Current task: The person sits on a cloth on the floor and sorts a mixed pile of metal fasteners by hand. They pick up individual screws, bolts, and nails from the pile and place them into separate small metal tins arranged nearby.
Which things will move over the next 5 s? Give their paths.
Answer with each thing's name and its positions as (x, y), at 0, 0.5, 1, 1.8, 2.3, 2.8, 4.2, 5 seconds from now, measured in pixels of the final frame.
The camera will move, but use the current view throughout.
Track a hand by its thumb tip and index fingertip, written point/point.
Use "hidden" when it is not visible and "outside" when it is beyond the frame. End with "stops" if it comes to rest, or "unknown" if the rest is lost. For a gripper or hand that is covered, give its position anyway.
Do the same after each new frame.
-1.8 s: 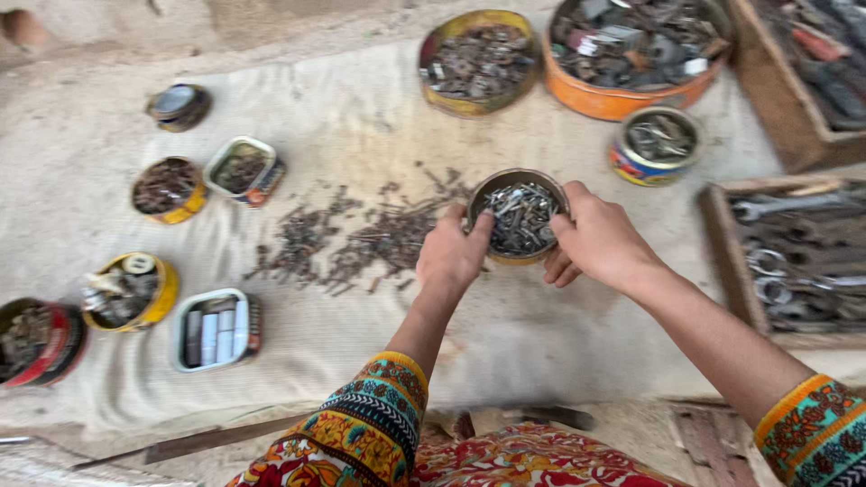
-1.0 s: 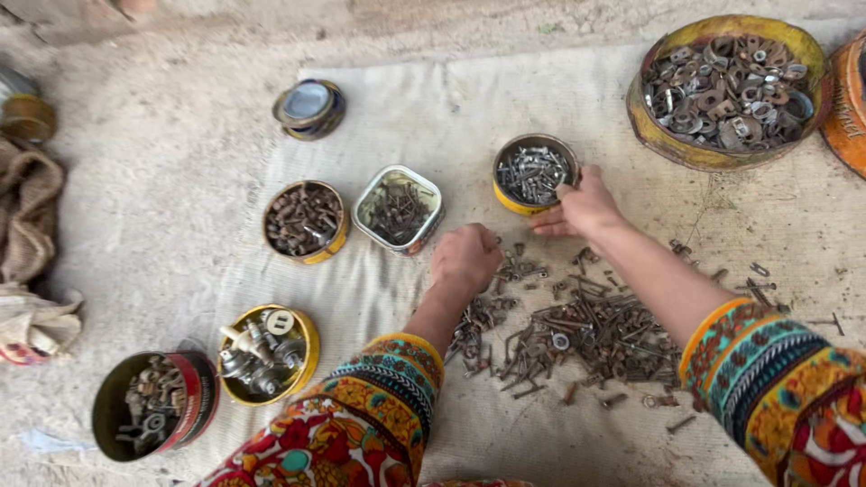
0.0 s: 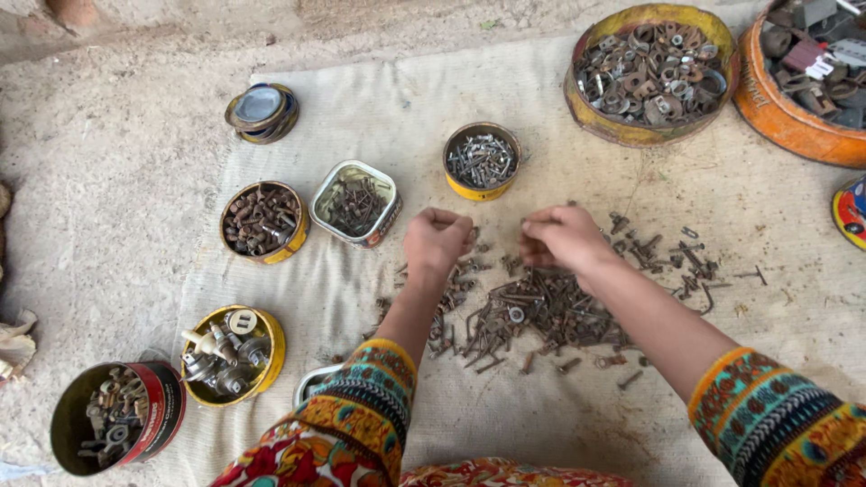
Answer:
left hand: (468, 220)/(461, 221) (481, 186)/(476, 195) (517, 275)/(511, 268) (510, 314)/(503, 310) (415, 277)/(418, 266) (420, 276)/(410, 270) (432, 279)/(425, 263) (434, 288)/(423, 268)
right hand: (530, 229)/(523, 232) (554, 209)/(544, 201) (583, 239)/(590, 224) (530, 181)/(525, 187) (467, 247)/(462, 244) (464, 278)/(463, 270) (456, 262)/(447, 253) (468, 270)/(469, 266)

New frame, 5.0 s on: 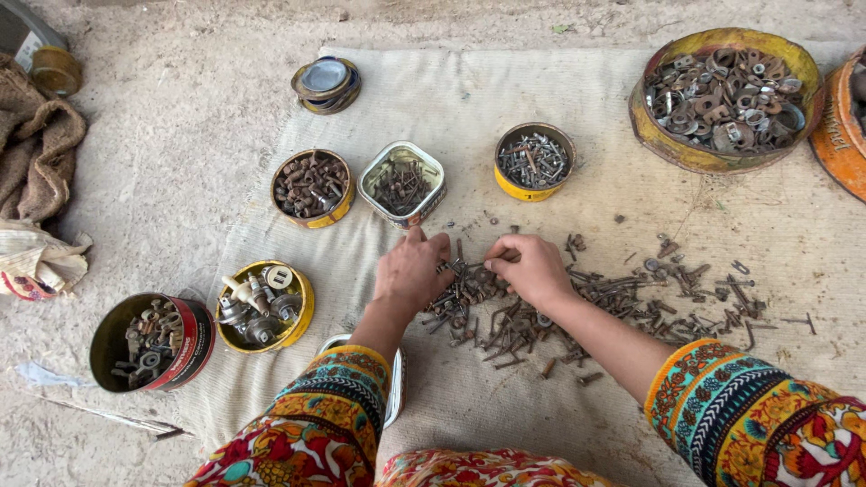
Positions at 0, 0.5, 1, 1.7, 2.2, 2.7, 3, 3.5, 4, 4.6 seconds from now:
handful of nails and screws: hidden hidden hidden hidden (406, 261) hidden hidden hidden (387, 281) (440, 226)
left hand: (450, 276)/(443, 255) (441, 240)/(440, 245) (414, 227)/(430, 222) (448, 263)/(441, 261) (406, 230)/(415, 233) (426, 273)/(426, 272) (425, 283)/(426, 278) (426, 273)/(424, 270) (385, 260)/(394, 255) (462, 299)/(466, 292)
right hand: (487, 265)/(488, 262) (517, 241)/(505, 239) (495, 251)/(484, 250) (501, 250)/(501, 252) (475, 274)/(475, 262) (461, 279)/(465, 255) (458, 294)/(455, 274) (488, 280)/(481, 273) (465, 288)/(463, 287) (504, 283)/(504, 283)

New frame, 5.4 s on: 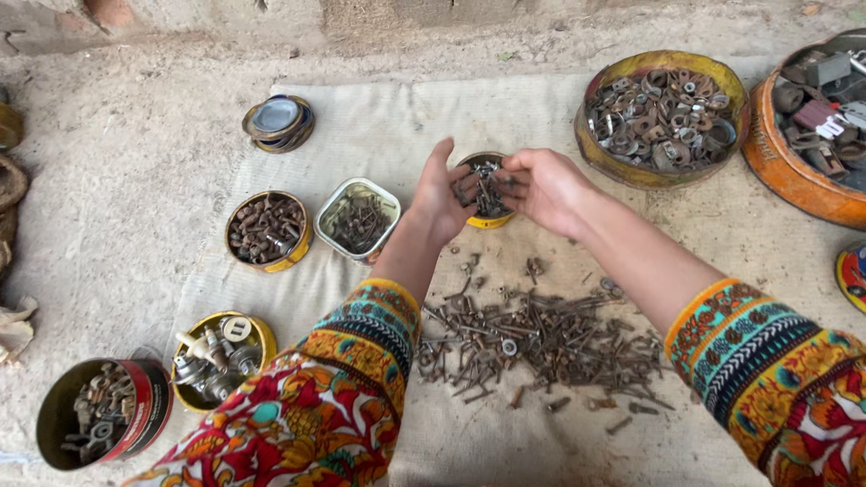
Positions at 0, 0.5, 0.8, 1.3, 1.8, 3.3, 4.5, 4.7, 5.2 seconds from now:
left hand: (445, 147)/(470, 171) (436, 205)/(424, 201) (459, 203)/(440, 177) (493, 231)/(484, 190) (485, 232)/(464, 184) (393, 291)/(394, 287) (402, 321)/(403, 314) (391, 326)/(406, 314) (389, 317)/(394, 312)
right hand: (508, 161)/(500, 165) (518, 197)/(520, 168) (521, 194)/(520, 170) (499, 216)/(491, 183) (501, 229)/(500, 189) (460, 274)/(465, 258) (449, 313)/(441, 311) (445, 315)/(444, 311) (475, 291)/(470, 290)

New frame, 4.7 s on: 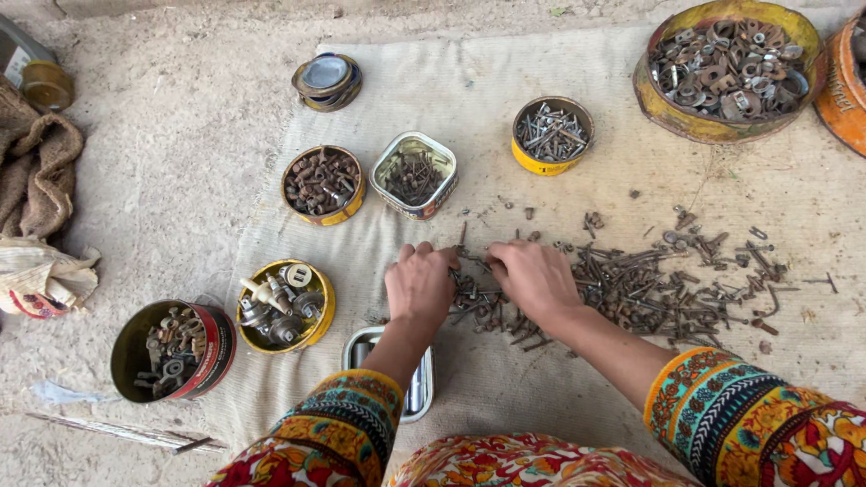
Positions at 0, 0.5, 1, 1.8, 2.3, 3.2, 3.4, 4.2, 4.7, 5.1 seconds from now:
handful of nails and screws: hidden hidden hidden hidden (424, 264) (435, 258) (443, 262) (478, 278) (500, 288) (508, 257)
handful of nails and screws: hidden hidden hidden hidden hidden hidden hidden (592, 298) (663, 317) (684, 333)
left hand: (441, 277)/(455, 266) (439, 268)/(444, 263) (417, 249)/(426, 235) (454, 270)/(431, 265) (417, 244)/(429, 250) (431, 233)/(447, 237) (425, 243)/(445, 260) (490, 285)/(465, 276) (494, 267)/(513, 264) (568, 276)/(571, 267)
right hand: (496, 264)/(495, 261) (527, 241)/(521, 240) (503, 270)/(497, 262) (476, 256)/(480, 249) (492, 235)/(492, 237) (546, 247)/(555, 241) (512, 271)/(515, 263) (582, 272)/(574, 281) (659, 299)/(629, 284) (676, 299)/(663, 313)

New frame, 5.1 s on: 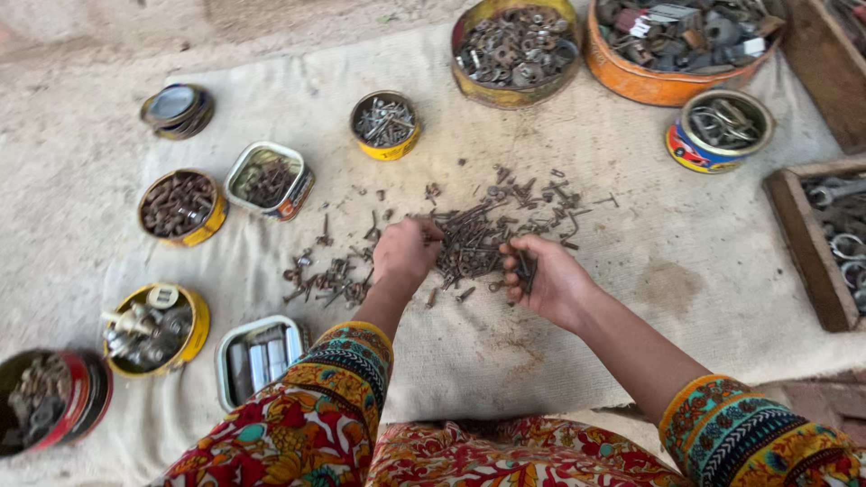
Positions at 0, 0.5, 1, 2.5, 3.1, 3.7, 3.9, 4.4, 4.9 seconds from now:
handful of nails and screws: (383, 243) (383, 204) (377, 134) hidden hidden hidden hidden hidden hidden
handful of nails and screws: (524, 268) (454, 220) (402, 125) hidden hidden hidden hidden hidden hidden
left hand: (437, 248)/(439, 239) (376, 159)/(386, 166) (334, 82)/(377, 116) (333, 259)/(339, 259) (358, 290)/(343, 283) (351, 275)/(344, 271) (317, 239)/(327, 246) (362, 255)/(345, 257) (347, 195)/(359, 195)
right hand: (512, 241)/(505, 256) (450, 191)/(445, 200) (402, 65)/(402, 110) (399, 261)/(401, 246) (394, 233)/(395, 236) (369, 286)/(367, 276) (366, 286)/(371, 279) (420, 255)/(408, 252) (444, 208)/(433, 221)

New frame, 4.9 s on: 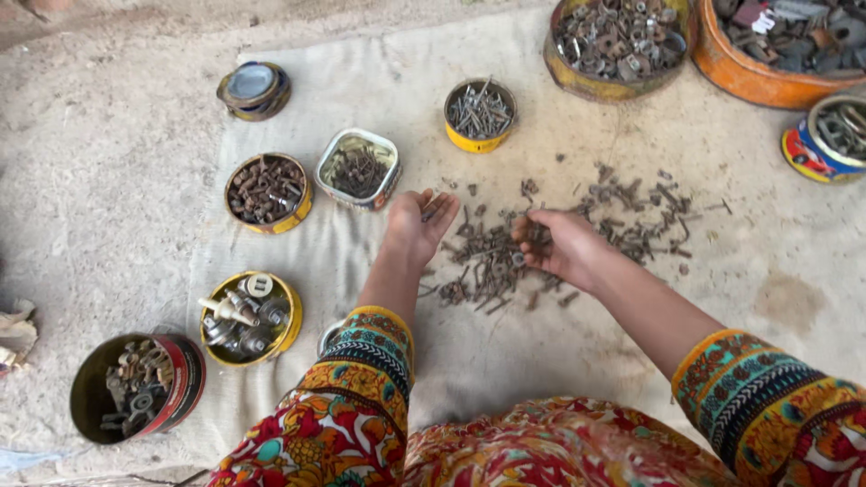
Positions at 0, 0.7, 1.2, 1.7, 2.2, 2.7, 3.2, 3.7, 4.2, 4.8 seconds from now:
left hand: (419, 192)/(430, 191) (441, 106)/(442, 120) (459, 122)/(458, 121) (450, 166)/(446, 148) (382, 257)/(382, 246) (386, 252)/(391, 245) (399, 256)/(386, 256) (395, 264)/(383, 263) (423, 212)/(430, 220) (455, 135)/(463, 146)
right hand: (532, 212)/(519, 225) (487, 112)/(478, 95) (498, 116)/(497, 114) (500, 128)/(485, 109) (427, 240)/(419, 232) (400, 257)/(403, 240) (487, 243)/(472, 238) (451, 239)/(450, 230) (480, 212)/(487, 218) (518, 100)/(509, 100)

